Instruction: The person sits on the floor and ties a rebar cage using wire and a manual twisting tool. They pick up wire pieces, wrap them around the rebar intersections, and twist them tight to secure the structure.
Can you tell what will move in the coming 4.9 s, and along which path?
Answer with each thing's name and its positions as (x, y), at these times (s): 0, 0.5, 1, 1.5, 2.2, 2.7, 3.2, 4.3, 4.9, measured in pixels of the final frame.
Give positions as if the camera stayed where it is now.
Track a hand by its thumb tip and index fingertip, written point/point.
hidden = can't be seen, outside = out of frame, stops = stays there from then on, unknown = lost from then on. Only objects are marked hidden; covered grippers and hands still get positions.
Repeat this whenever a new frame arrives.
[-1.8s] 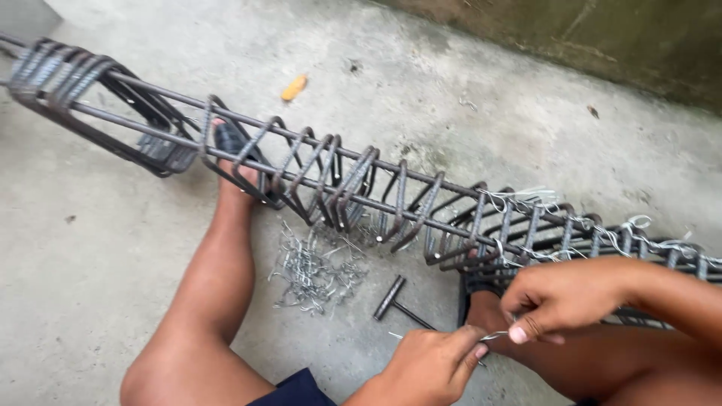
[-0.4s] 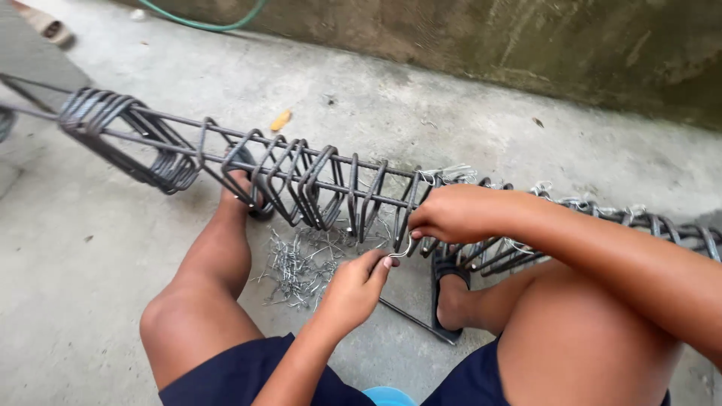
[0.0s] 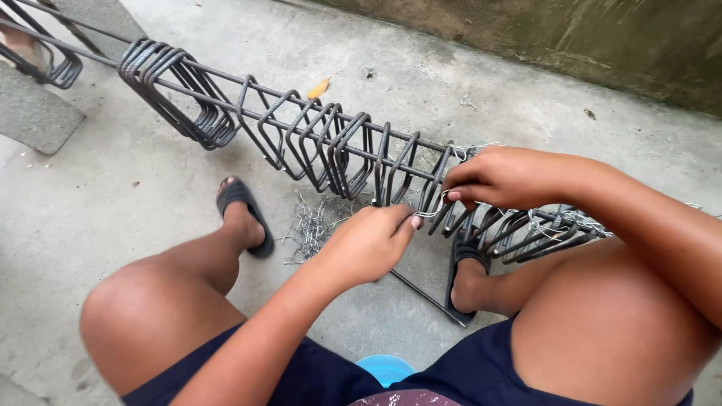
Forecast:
folded silver tie wire: (430, 213) (426, 197) (414, 136) (445, 163) (426, 154) (443, 152) (447, 154) (403, 121) (390, 123)
left hand: (410, 222)/(409, 233) (406, 198)/(395, 213) (412, 130)/(418, 151) (423, 165)/(425, 177) (414, 155)/(404, 175) (415, 155)/(422, 162) (419, 156)/(424, 165) (399, 125)/(405, 136) (364, 70)/(384, 92)
right hand: (458, 195)/(454, 205) (455, 186)/(455, 190) (446, 145)/(452, 120) (446, 152)/(464, 158) (442, 157)/(472, 174) (442, 79)/(407, 114) (454, 65)/(409, 100) (408, 123)/(416, 132) (463, 111)/(459, 128)

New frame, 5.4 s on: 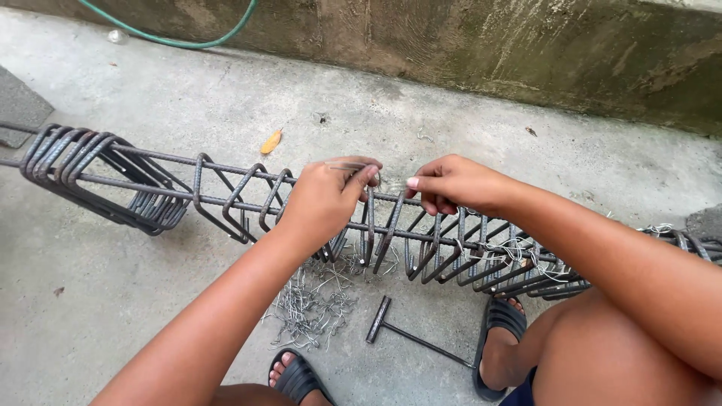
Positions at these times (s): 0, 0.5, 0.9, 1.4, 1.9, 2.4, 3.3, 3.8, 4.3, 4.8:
folded silver tie wire: (367, 173) (392, 192) (355, 223) (361, 217) (362, 225) (362, 214) (379, 170) (420, 204) (419, 207) (406, 204)
left hand: (372, 173)/(381, 169) (390, 192)/(389, 193) (351, 198)/(350, 204) (362, 200)/(363, 216) (364, 206)/(362, 221) (368, 198)/(366, 203) (373, 168)/(369, 164) (413, 197)/(413, 195) (419, 218)/(409, 222) (413, 214)/(417, 233)
right hand: (413, 182)/(409, 197) (403, 208)/(410, 225) (408, 218)/(408, 186) (379, 253)/(384, 189) (383, 257)/(391, 191) (383, 255)/(394, 192) (435, 194)/(438, 165) (473, 193)/(473, 168) (474, 202)/(473, 179) (472, 213)/(473, 202)

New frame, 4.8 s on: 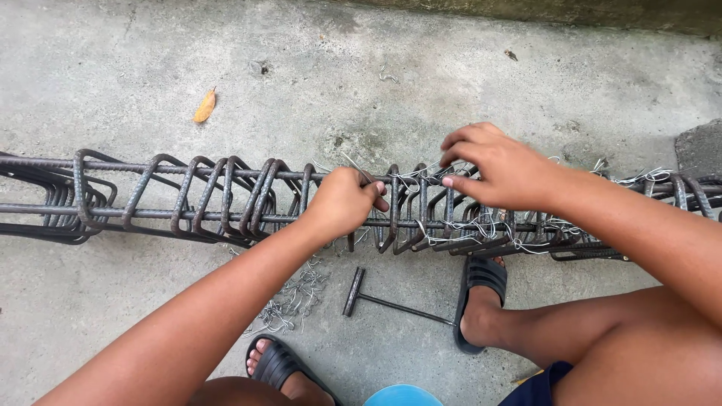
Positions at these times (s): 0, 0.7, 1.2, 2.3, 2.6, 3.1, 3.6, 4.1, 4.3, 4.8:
folded silver tie wire: (368, 178) (378, 184) (373, 193) (374, 227) (382, 228) (396, 223) (393, 220) (391, 209) stops
left hand: (378, 190)/(384, 212) (386, 194)/(391, 216) (380, 202)/(383, 217) (377, 224)/(380, 216) (382, 228)/(383, 217) (386, 237)/(390, 229) (386, 236)/(380, 212) (400, 252)/(409, 166) (398, 251)/(405, 157) (403, 246)/(398, 158)
right hand: (448, 180)/(449, 165) (424, 243)/(425, 239) (427, 242)/(435, 237) (405, 219)/(416, 216) (401, 214)/(406, 213) (388, 211)/(393, 210) (429, 142)/(423, 147) (469, 126)/(465, 132) (473, 132)/(468, 135) (472, 134)/(465, 135)

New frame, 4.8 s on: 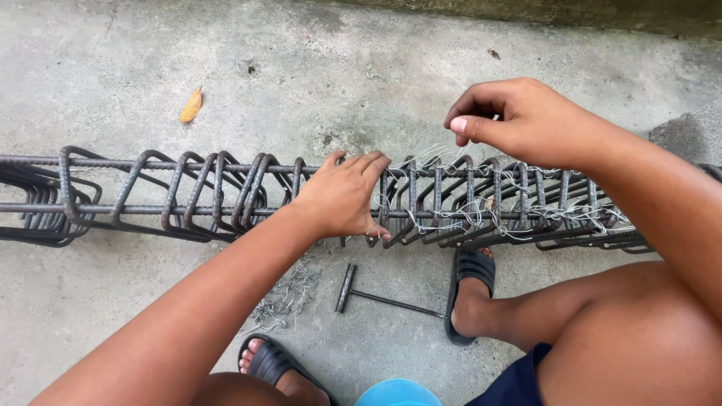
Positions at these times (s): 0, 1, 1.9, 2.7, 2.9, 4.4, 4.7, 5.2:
T-handled metal wire twisting tool: (384, 300) (384, 300) (384, 300) (380, 296) (375, 297) (442, 105) (420, 113) (422, 126)
folded silver tie wire: (384, 210) (384, 210) (384, 210) (384, 210) (384, 210) (369, 199) stops
left hand: (393, 240)/(387, 153) (381, 237)/(379, 154) (296, 238)/(291, 220) (287, 216)/(283, 213) (285, 207)/(281, 207) (358, 202)/(346, 210) (362, 214)/(339, 222) (364, 215)/(342, 221)
right hand: (457, 126)/(451, 127) (464, 156)/(461, 150) (383, 294)/(387, 283) (360, 293)/(347, 286) (357, 302)/(342, 284) (490, 119)/(493, 118) (456, 129)/(451, 124) (461, 141)/(454, 137)

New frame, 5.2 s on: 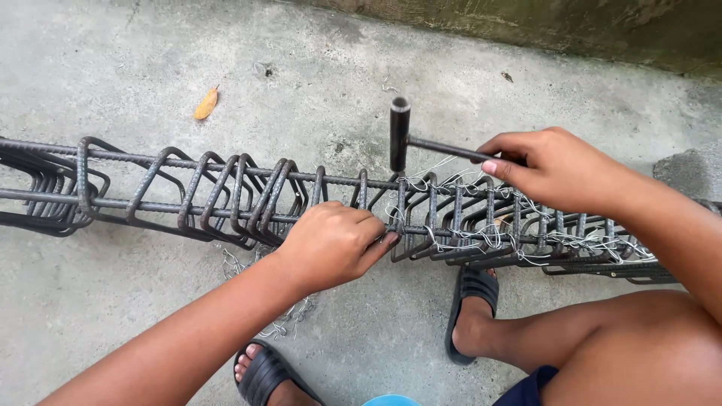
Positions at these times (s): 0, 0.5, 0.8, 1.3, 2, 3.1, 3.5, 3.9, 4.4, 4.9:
T-handled metal wire twisting tool: (451, 150) (477, 226) (411, 261) (412, 254) (471, 131) (542, 69) (577, 189) (470, 326) (473, 294) (556, 208)
left hand: (390, 235)/(366, 238) (383, 232)/(362, 237) (381, 227)/(371, 225) (379, 226)/(367, 225) (381, 238)/(369, 237) (384, 238)/(363, 240) (389, 235)/(369, 240) (390, 236)/(371, 240) (384, 236)/(364, 242) (376, 235)/(358, 239)
right hand: (491, 168)/(482, 163) (537, 231)/(527, 228) (454, 256)/(463, 254) (452, 245)/(470, 249) (497, 140)/(487, 159) (539, 101)/(544, 126) outside (499, 381)/(487, 373) (513, 366)/(506, 337) (604, 189)/(532, 204)

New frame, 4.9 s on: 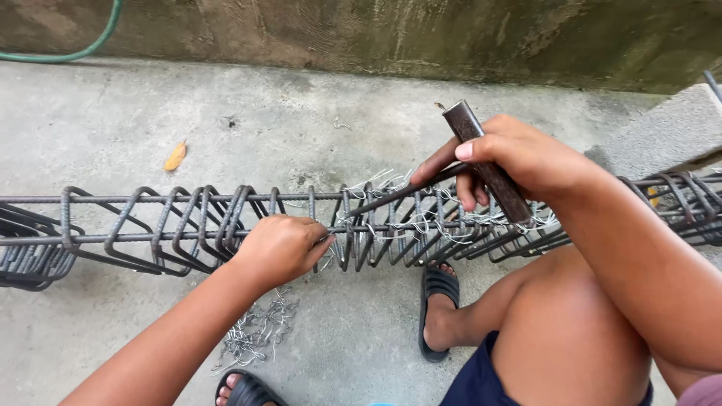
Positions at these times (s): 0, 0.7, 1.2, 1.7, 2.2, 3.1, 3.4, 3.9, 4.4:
T-handled metal wire twisting tool: (440, 177) (536, 151) (653, 160) (614, 226) (631, 250) (577, 238) (601, 217) (564, 231) (523, 230)
folded silver tie wire: (336, 233) (329, 217) (324, 226) (322, 221) (326, 217) (326, 214) (331, 214) (338, 215) (339, 215)
left hand: (327, 238)/(313, 245) (321, 236)/(303, 236) (305, 239)/(298, 237) (309, 236)/(294, 237) (315, 236)/(298, 238) (316, 228)/(299, 231) (318, 231)/(303, 231) (325, 232)/(305, 235) (326, 228)/(305, 238)
right hand: (469, 158)/(430, 181) (581, 155)/(563, 145) (708, 165)/(702, 149) (667, 274)/(643, 244) (715, 314)/(666, 263) (639, 287)/(607, 248) (645, 263)/(627, 224) (618, 270)/(593, 238) (566, 263)/(542, 235)

